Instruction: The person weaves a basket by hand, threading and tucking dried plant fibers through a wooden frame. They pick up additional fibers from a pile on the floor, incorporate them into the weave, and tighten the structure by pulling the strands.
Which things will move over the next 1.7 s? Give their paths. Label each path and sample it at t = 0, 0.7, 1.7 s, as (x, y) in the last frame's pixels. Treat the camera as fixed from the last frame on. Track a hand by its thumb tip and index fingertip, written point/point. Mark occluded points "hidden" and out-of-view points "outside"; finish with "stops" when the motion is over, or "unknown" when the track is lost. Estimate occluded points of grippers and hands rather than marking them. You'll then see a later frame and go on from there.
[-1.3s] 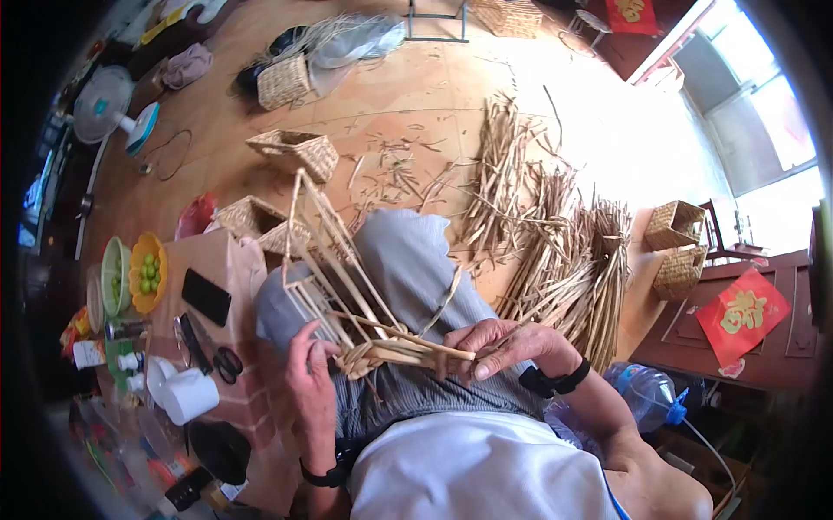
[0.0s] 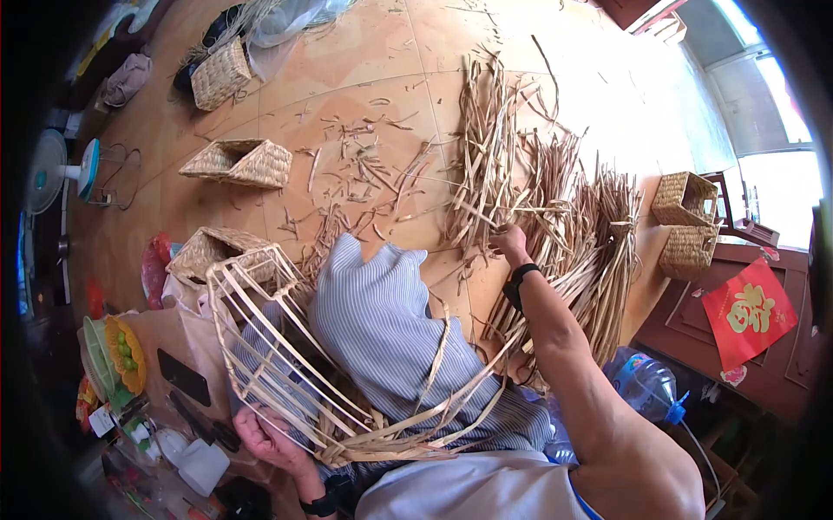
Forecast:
partly woven basket frame: (293, 364) (294, 373) (265, 477)
dried plant fiber strand: (495, 224) (506, 236) (319, 423)
left hand: (259, 413)/(257, 407) (265, 414)/(264, 407) (328, 491)/(366, 471)
right hand: (488, 237)/(494, 231) (512, 229)/(505, 244) (369, 302)/(325, 331)

